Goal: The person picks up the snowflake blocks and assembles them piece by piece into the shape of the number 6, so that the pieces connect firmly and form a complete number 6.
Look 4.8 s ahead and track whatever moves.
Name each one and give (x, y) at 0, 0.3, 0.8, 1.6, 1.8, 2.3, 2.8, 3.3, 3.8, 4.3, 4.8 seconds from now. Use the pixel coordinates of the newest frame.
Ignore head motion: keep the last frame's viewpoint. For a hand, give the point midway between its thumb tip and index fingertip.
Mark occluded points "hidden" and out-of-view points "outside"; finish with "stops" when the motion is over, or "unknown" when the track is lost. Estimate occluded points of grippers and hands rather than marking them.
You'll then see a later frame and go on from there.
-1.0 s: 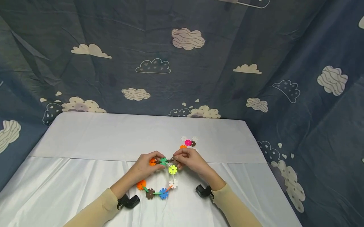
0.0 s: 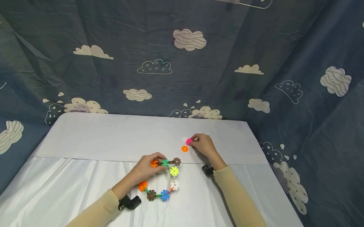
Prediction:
brown snowflake block: (177, 161) (177, 161) (176, 159) (175, 158) (174, 158) (174, 159) (171, 156) (170, 154) (171, 156) (173, 158) (174, 159)
pink snowflake block: (189, 142) (192, 141) (186, 152) (182, 156) (180, 156) (179, 155) (177, 154) (177, 151) (177, 153) (179, 157) (179, 158)
white snowflake block: hidden hidden hidden hidden hidden hidden hidden (195, 154) (195, 154) (188, 154) (185, 156)
right hand: (195, 141) (198, 141) (192, 151) (188, 156) (187, 156) (186, 156) (192, 149) (201, 151) (201, 154) (193, 151) (190, 153)

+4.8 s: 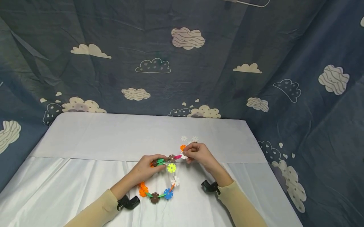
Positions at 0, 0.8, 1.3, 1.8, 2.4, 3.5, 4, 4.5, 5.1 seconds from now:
multicolored snowflake block assembly: (158, 178) (159, 178) (162, 174) (171, 168) (166, 161) (165, 158) (165, 159) (168, 164) (169, 165)
brown snowflake block: (172, 158) (172, 158) (170, 152) (170, 147) hidden hidden hidden hidden hidden
pink snowflake block: (178, 157) (177, 156) (175, 148) (173, 142) (166, 135) (160, 133) (162, 135) (166, 138) (169, 140)
white snowflake block: (184, 156) (183, 156) (180, 146) (176, 137) (168, 131) (163, 129) (165, 130) (170, 134) (172, 136)
orange snowflake block: (183, 148) (183, 148) (183, 148) (183, 148) (183, 148) (183, 148) (185, 147) (183, 133) (178, 135)
left hand: (174, 162) (174, 163) (172, 157) (172, 154) (173, 130) (170, 128) (172, 130) (177, 134) (179, 135)
right hand: (189, 152) (187, 152) (189, 143) (180, 154) (173, 148) (193, 141) (189, 147) (187, 135) (183, 136)

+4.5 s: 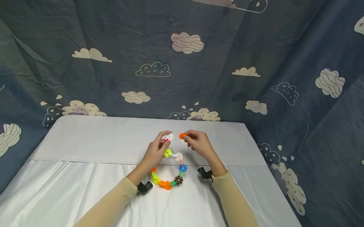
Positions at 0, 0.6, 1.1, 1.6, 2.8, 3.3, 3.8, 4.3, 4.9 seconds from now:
white snowflake block: (169, 137) (172, 139) (170, 140) (169, 139) (168, 137) (169, 138) (169, 139) (166, 137) (162, 133)
orange snowflake block: (183, 136) (178, 138) (176, 139) (175, 137) (175, 135) (176, 136) (175, 137) (172, 135) (167, 131)
brown snowflake block: hidden hidden hidden hidden (186, 133) (183, 135) (181, 137) (178, 133) (173, 127)
left hand: (177, 136) (178, 138) (178, 139) (176, 137) (176, 136) (177, 137) (178, 138) (175, 137) (170, 132)
right hand: (187, 137) (183, 139) (181, 140) (185, 134) (193, 136) (189, 137) (187, 139) (192, 133) (195, 147)

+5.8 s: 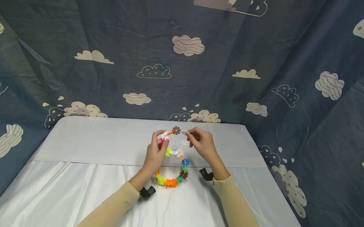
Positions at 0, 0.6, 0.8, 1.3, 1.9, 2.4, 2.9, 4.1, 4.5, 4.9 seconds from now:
multicolored snowflake block assembly: (171, 163) (173, 166) stops
pink snowflake block: (163, 141) (165, 143) (163, 145) (158, 147) (158, 148) (160, 149) (157, 147) stops
white snowflake block: (164, 136) (166, 139) (164, 142) (160, 143) (161, 143) (161, 145) (159, 144) stops
orange snowflake block: (170, 133) (172, 136) (170, 139) (164, 139) (166, 140) (166, 142) (163, 140) stops
brown snowflake block: (176, 131) (177, 133) (175, 135) (169, 134) (170, 136) (171, 138) (168, 136) stops
white snowflake block: (184, 132) (184, 134) (181, 136) (181, 136) (177, 138) (177, 138) (175, 137) stops
white snowflake block: (184, 143) (184, 143) (184, 143) (184, 143) (184, 143) (184, 143) (184, 143) (182, 136) (181, 136) (178, 136)
right hand: (191, 135) (191, 135) (188, 137) (187, 137) (184, 139) (183, 140) (190, 132) (188, 137) (187, 136) (185, 137)

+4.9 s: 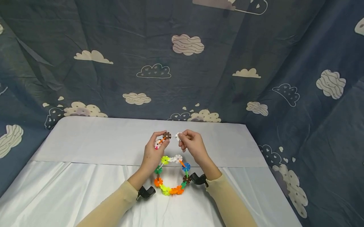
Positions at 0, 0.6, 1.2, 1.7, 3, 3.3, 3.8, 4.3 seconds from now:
white snowflake block: hidden hidden (195, 142) (194, 139) (183, 134) stops
right hand: (184, 137) (186, 133) (200, 140) (197, 139) (189, 135) (188, 136) (187, 137) (186, 134)

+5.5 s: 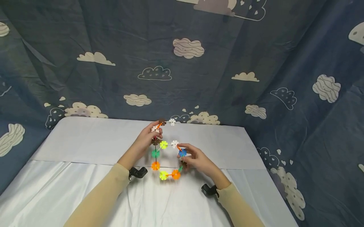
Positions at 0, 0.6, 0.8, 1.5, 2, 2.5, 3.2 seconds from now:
multicolored snowflake block assembly: (168, 153) (167, 145) (167, 146) (165, 149) stops
white snowflake block: (167, 122) (165, 121) (164, 122) (164, 125) stops
white snowflake block: (172, 122) (169, 123) (168, 123) (168, 125) (168, 126) stops
white snowflake block: (177, 122) (173, 124) (172, 124) (173, 126) stops
left hand: (165, 127) (165, 124) (163, 126) (162, 133) (162, 148) (160, 155) (162, 156)
right hand: (184, 151) (182, 142) (182, 144) (180, 147) (181, 148) (180, 152) (185, 137)

